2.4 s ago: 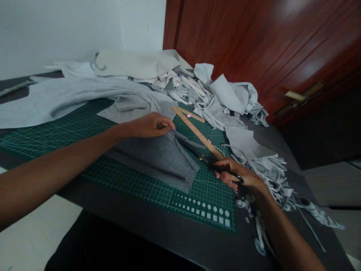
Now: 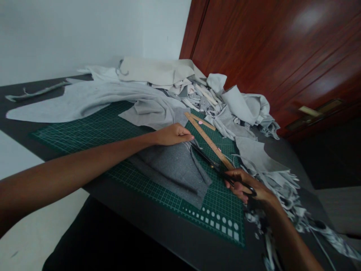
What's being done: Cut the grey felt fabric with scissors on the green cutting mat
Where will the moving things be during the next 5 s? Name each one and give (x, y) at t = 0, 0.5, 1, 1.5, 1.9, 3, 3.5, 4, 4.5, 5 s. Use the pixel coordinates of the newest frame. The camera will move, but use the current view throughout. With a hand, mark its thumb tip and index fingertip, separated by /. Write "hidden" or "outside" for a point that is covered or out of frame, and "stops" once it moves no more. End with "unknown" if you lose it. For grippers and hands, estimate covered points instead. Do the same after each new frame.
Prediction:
left hand: (194, 140)/(183, 143) (195, 138)/(184, 144) (195, 139)/(185, 145) (195, 141)/(183, 147) (195, 144)/(189, 151) (194, 144)/(190, 150) (194, 145)/(191, 150) (195, 142)/(194, 150) (196, 139)/(186, 149) (197, 138)/(184, 147)
right hand: (233, 188)/(227, 187) (231, 184)/(226, 187) (228, 183)/(229, 186) (226, 184)/(231, 187) (226, 185)/(232, 188) (226, 186)/(233, 189) (225, 187)/(232, 188) (234, 189)/(228, 188) stops

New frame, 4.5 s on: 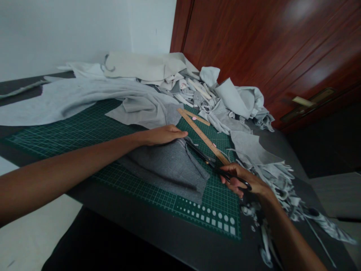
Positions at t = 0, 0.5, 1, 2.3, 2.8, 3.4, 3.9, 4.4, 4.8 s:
left hand: (188, 135)/(179, 146) (189, 134)/(177, 145) (189, 137)/(176, 145) (190, 135)/(172, 142) (188, 132)/(172, 139) (191, 133)/(173, 140) stops
right hand: (232, 183)/(223, 183) (231, 184)/(223, 184) (226, 184)/(223, 184) (234, 184)/(224, 185) (233, 183)/(224, 184) (221, 182)/(226, 184) stops

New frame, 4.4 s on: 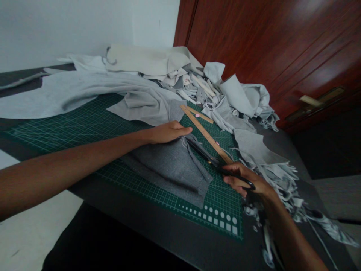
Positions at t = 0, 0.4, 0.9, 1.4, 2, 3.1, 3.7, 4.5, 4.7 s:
left hand: (193, 131)/(177, 139) (194, 132)/(176, 139) (194, 133)/(176, 139) (193, 133)/(176, 140) (192, 133)/(177, 144) (193, 133)/(184, 147) stops

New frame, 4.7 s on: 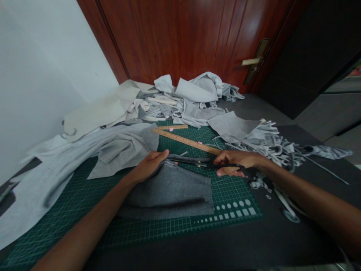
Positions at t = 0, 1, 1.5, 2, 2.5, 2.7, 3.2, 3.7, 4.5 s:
left hand: (172, 151)/(176, 164) (169, 150)/(174, 164) (171, 150)/(170, 167) stops
right hand: (216, 177)/(227, 172) (222, 174)/(225, 173) (221, 175)/(225, 174) (221, 178)/(225, 175) (219, 179)/(227, 175) (223, 178)/(225, 175) stops

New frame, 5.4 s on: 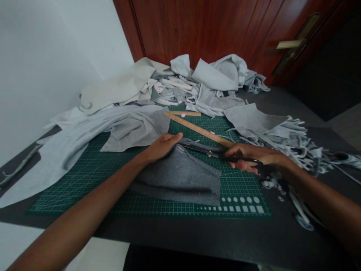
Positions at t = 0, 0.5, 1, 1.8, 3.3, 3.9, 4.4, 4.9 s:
left hand: (184, 135)/(179, 152) (184, 135)/(180, 152) (184, 134)/(183, 151) (184, 133)/(181, 152) (183, 133)/(187, 148) (183, 134)/(187, 148) (183, 134)/(183, 152) (174, 152)/(180, 138)

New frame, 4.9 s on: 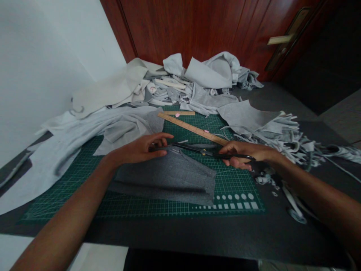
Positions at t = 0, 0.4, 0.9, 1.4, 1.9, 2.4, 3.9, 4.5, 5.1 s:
dark grey felt piece: (168, 175) (165, 163) (167, 173) (170, 173) (172, 177) stops
left hand: (167, 153)/(174, 139) (161, 142)/(164, 133) (163, 138)/(155, 151) (171, 141)/(165, 151) (172, 141)/(166, 153) (173, 141)/(171, 153) (172, 139)/(165, 152) (172, 139)/(164, 151) (172, 139)/(168, 152)

